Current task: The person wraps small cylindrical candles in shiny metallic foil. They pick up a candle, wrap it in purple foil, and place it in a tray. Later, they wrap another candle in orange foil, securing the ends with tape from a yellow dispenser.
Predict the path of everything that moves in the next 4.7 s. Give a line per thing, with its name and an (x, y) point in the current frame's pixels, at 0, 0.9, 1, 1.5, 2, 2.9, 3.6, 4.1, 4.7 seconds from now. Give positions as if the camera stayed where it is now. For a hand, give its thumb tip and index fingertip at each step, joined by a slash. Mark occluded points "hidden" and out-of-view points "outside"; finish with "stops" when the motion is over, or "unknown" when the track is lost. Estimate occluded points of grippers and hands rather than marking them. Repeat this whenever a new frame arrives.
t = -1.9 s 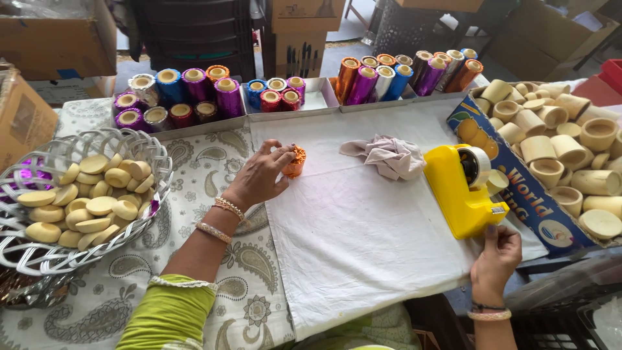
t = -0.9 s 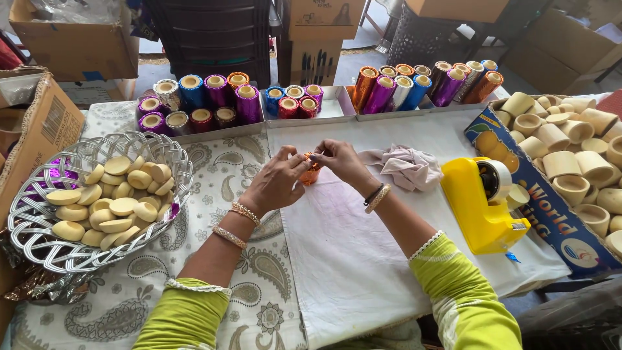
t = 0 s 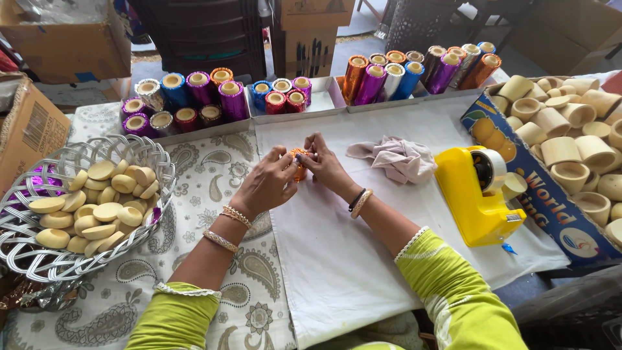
orange foil-wrapped cylindrical candle: (297, 163) (297, 141) (299, 144) (304, 149) (304, 150) stops
left hand: (291, 180)/(295, 165) (287, 133)/(288, 130) (281, 135)/(287, 135) (301, 157)/(303, 130) (311, 166)/(299, 141) (301, 161)/(298, 144) (306, 153)/(303, 140) (300, 144)/(299, 129) (292, 136)/(292, 131)
right hand: (298, 155)/(306, 148) (323, 134)/(313, 128) (311, 148)/(306, 127) (310, 160)/(304, 131) (319, 148)/(315, 127) (307, 156)/(312, 131) (306, 155)/(312, 132) (305, 155)/(310, 133) (304, 157)/(308, 138)

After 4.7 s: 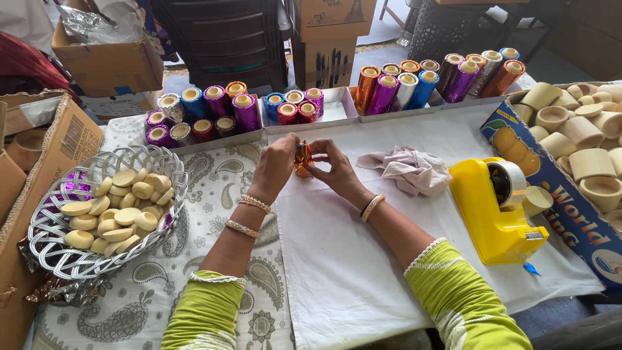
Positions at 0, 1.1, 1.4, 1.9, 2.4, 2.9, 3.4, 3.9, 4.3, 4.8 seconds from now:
left hand: (295, 146)/(295, 141) (303, 164)/(298, 154) (300, 158)/(296, 153) (307, 164)/(300, 150) (304, 163)/(302, 147) (303, 163)/(301, 149) (303, 158)/(302, 154) (293, 149)/(297, 146) (300, 165)/(298, 156) (304, 166)/(304, 158)

